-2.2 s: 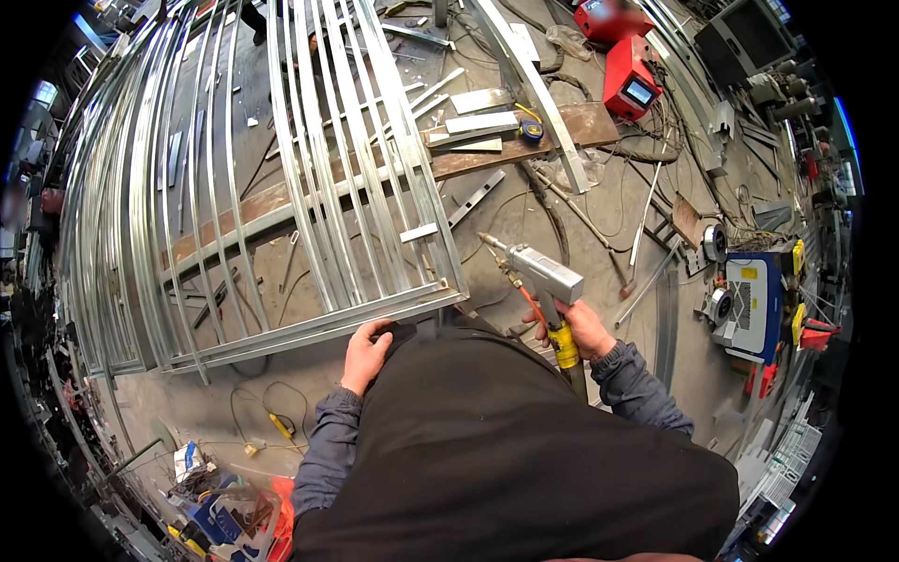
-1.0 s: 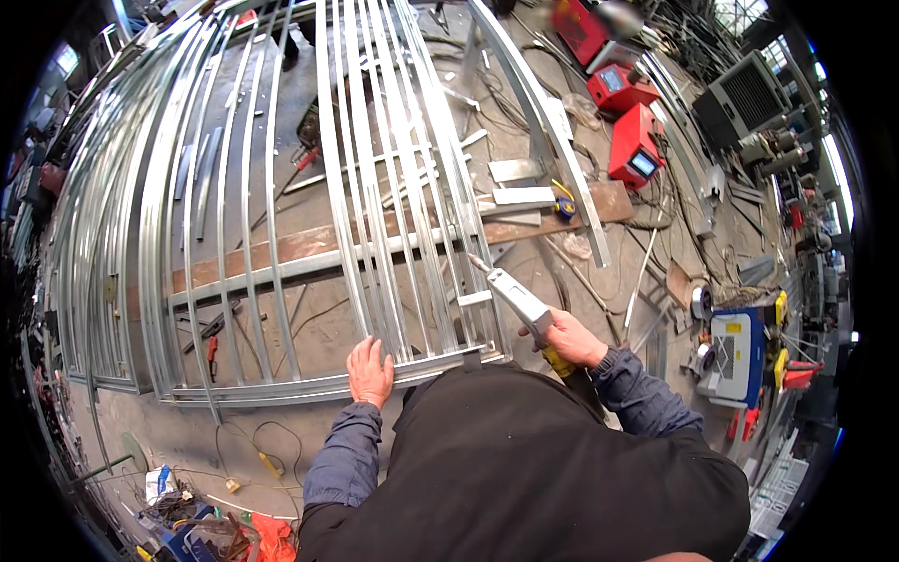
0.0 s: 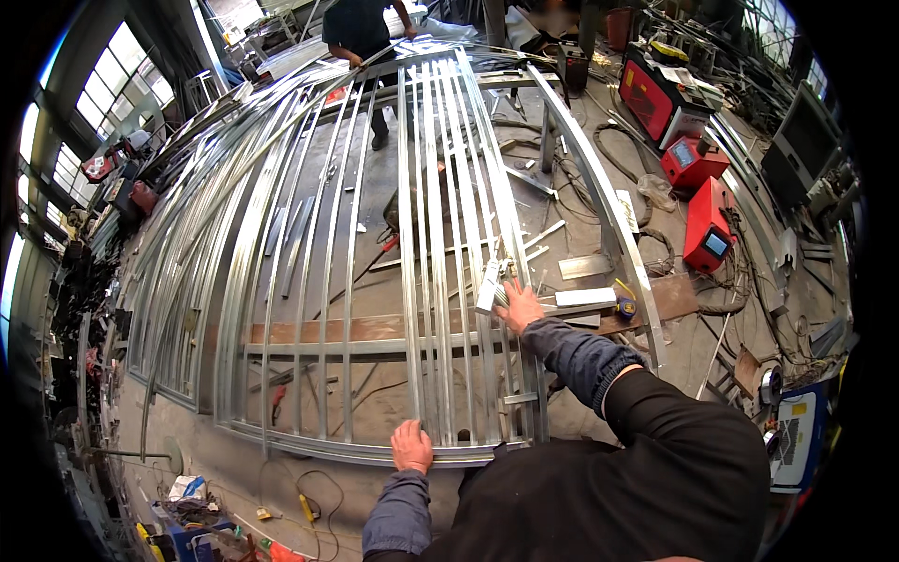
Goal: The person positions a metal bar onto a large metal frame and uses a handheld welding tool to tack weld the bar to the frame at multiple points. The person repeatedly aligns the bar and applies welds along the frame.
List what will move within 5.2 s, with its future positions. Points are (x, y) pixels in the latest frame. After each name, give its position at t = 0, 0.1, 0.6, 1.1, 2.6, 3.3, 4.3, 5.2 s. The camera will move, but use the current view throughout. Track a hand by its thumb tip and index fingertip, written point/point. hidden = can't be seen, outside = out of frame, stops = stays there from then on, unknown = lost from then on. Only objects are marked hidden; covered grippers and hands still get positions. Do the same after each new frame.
wide galvanized metal bar: (260, 157) (260, 157) (260, 157) (359, 250) (355, 227) (359, 226) (369, 227) (369, 227)
thin galvanized metal bar: hidden hidden hidden hidden hidden hidden (329, 229) (168, 237)
left hand: (424, 433)/(418, 421) (424, 432)/(417, 420) (421, 439)/(407, 427) (389, 418)/(365, 409) (394, 423)/(370, 405) (399, 430)/(388, 410) (406, 402)/(398, 397) (291, 423)/(290, 428)
right hand: (495, 308)/(507, 282) (495, 307)/(506, 282) (493, 311)/(501, 288) (498, 313)/(504, 287) (500, 316)/(506, 286) (498, 314)/(505, 287) (503, 313)/(509, 285) (512, 315)/(513, 287)

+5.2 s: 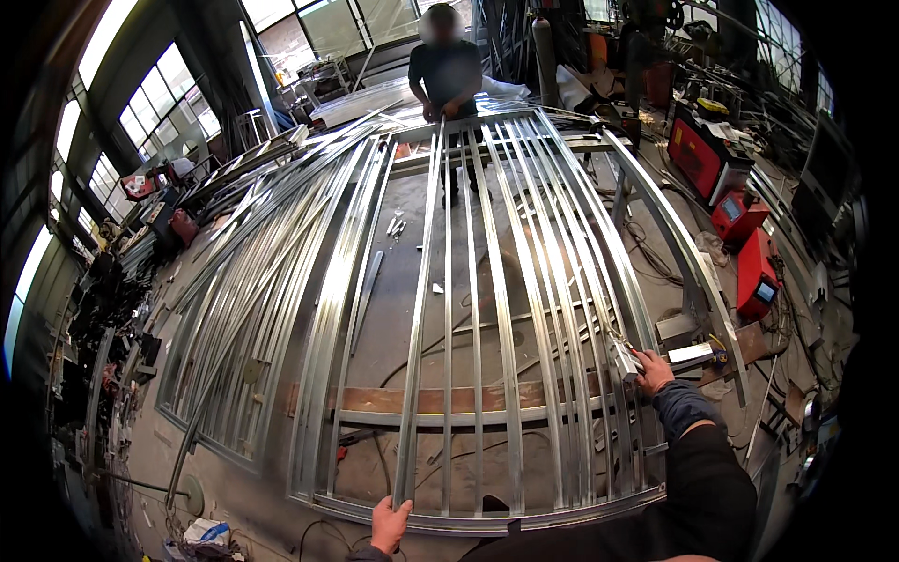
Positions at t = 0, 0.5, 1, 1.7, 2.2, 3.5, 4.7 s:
thin galvanized metal bar: (420, 288) (380, 297) (411, 341) stops
thin galvanized metal bar: (473, 281) (473, 281) (473, 281) (473, 281) (473, 281) (477, 310) (472, 333)
left hand: (411, 501)/(407, 506) (381, 465)/(374, 470) (400, 474)/(369, 458) (389, 489)/(368, 477) (435, 499)/(425, 488) (486, 509)/(463, 489) (477, 506)/(464, 498)

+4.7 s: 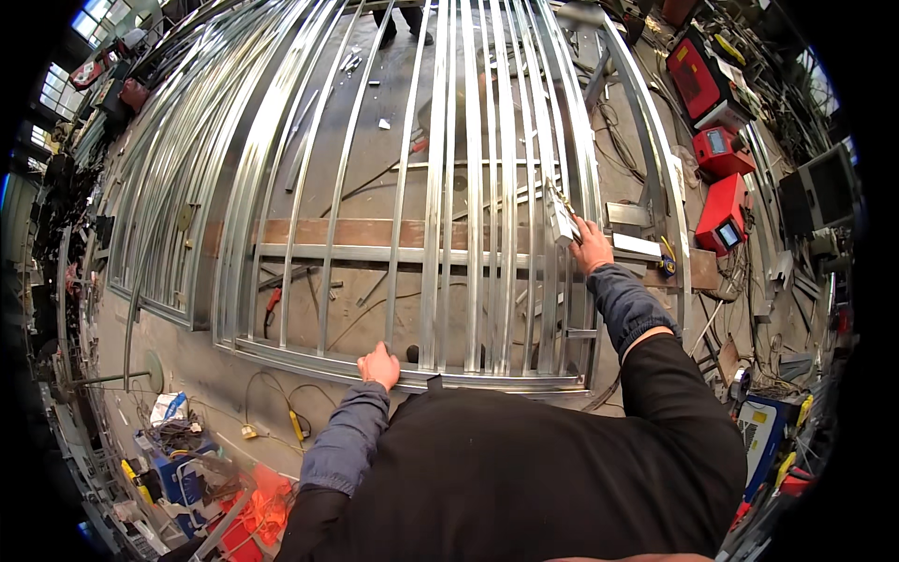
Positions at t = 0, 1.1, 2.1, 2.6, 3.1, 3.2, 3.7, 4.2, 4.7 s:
thin galvanized metal bar: (402, 166) (406, 166) (411, 156) (418, 184) (418, 156) stops
wide galvanized metal bar: hidden hidden (384, 131) (384, 131) (386, 182) (388, 183) (399, 181) (401, 174) (399, 155)
left hand: (394, 358)/(382, 348) (391, 359)/(383, 351) (399, 345)/(390, 355) (417, 347)/(406, 352) (388, 338)/(363, 327) (388, 335)/(363, 325) (402, 348)/(379, 322) (402, 349)/(378, 322) (397, 342)/(371, 320)

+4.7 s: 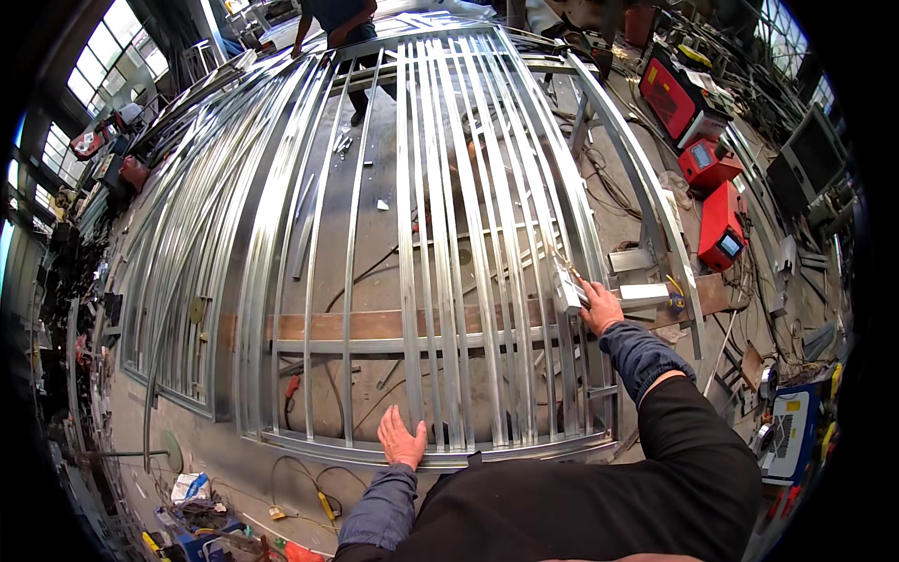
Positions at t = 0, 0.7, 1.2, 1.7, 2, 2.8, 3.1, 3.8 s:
left hand: (422, 424)/(394, 406) (422, 422)/(397, 405) (373, 423)/(346, 412) (359, 433)/(337, 421) (342, 436)/(327, 425) (376, 413)/(356, 399) (367, 420)/(347, 405) (368, 426)/(345, 409)

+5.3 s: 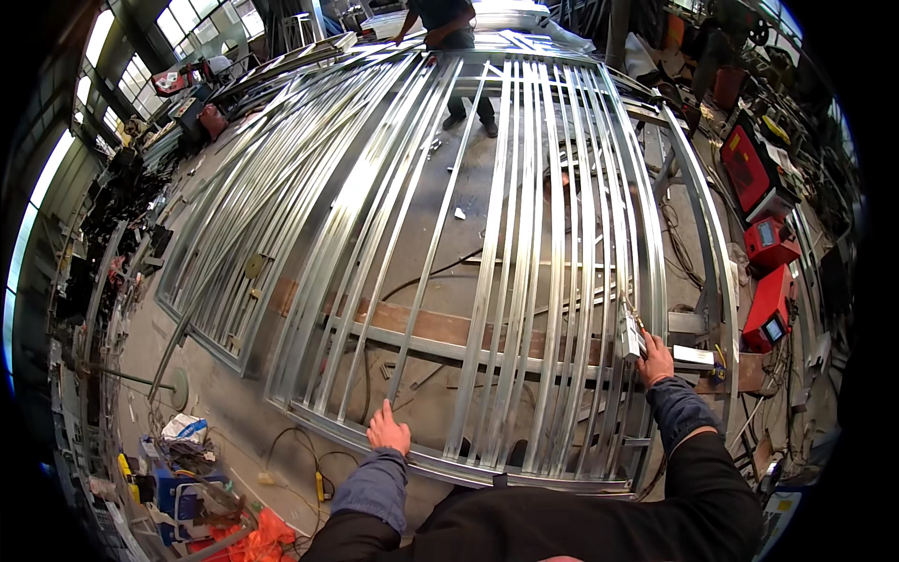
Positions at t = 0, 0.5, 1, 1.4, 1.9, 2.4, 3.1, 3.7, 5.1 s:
left hand: (400, 424)/(385, 400) (400, 424)/(384, 401) (399, 424)/(382, 401) (399, 423)/(382, 401) (394, 421)/(384, 409) (368, 426)/(351, 416) (394, 414)/(368, 395) (396, 420)/(370, 398) (399, 419)/(374, 397)

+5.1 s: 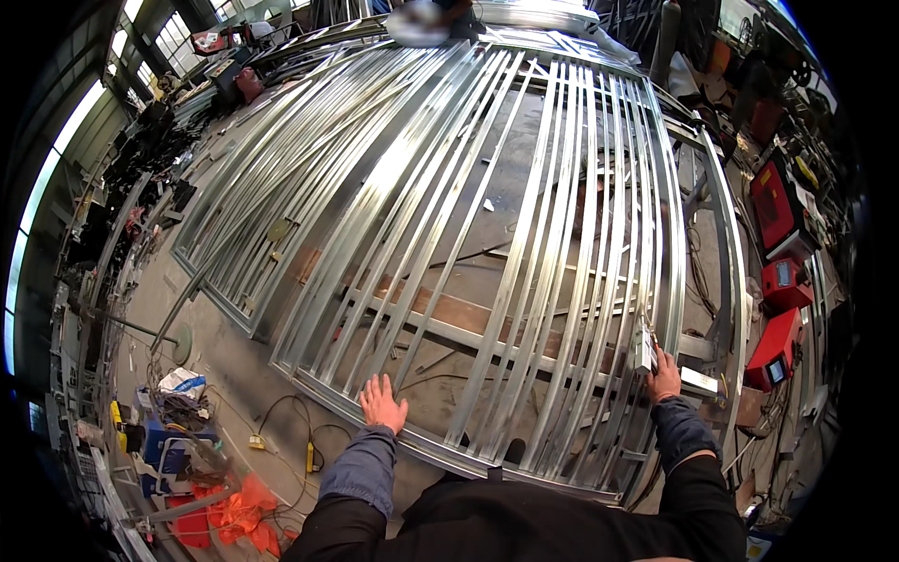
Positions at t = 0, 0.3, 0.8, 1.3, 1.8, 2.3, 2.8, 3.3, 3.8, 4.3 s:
long galvanized metal tube: (274, 197) (274, 197) (274, 197) (274, 197) (274, 197) (274, 197) (284, 208) (294, 223) (317, 235) (387, 246)
left hand: (404, 400)/(383, 374) (407, 401)/(384, 373) (369, 437)/(340, 417) (304, 404)/(279, 384) (259, 351)/(240, 329) (189, 327)/(178, 308) (184, 329)/(177, 317) (195, 383)/(190, 371) (255, 442)/(247, 432) (292, 431)/(282, 420)
right hand: (648, 374)/(661, 347) (649, 374)/(661, 347) (656, 367)/(677, 341) (659, 383)/(686, 361) (554, 371)/(570, 353) (336, 396)/(344, 385) (307, 392)/(321, 387) (252, 319)/(267, 311) (255, 305)/(260, 309) (338, 265)/(362, 275)

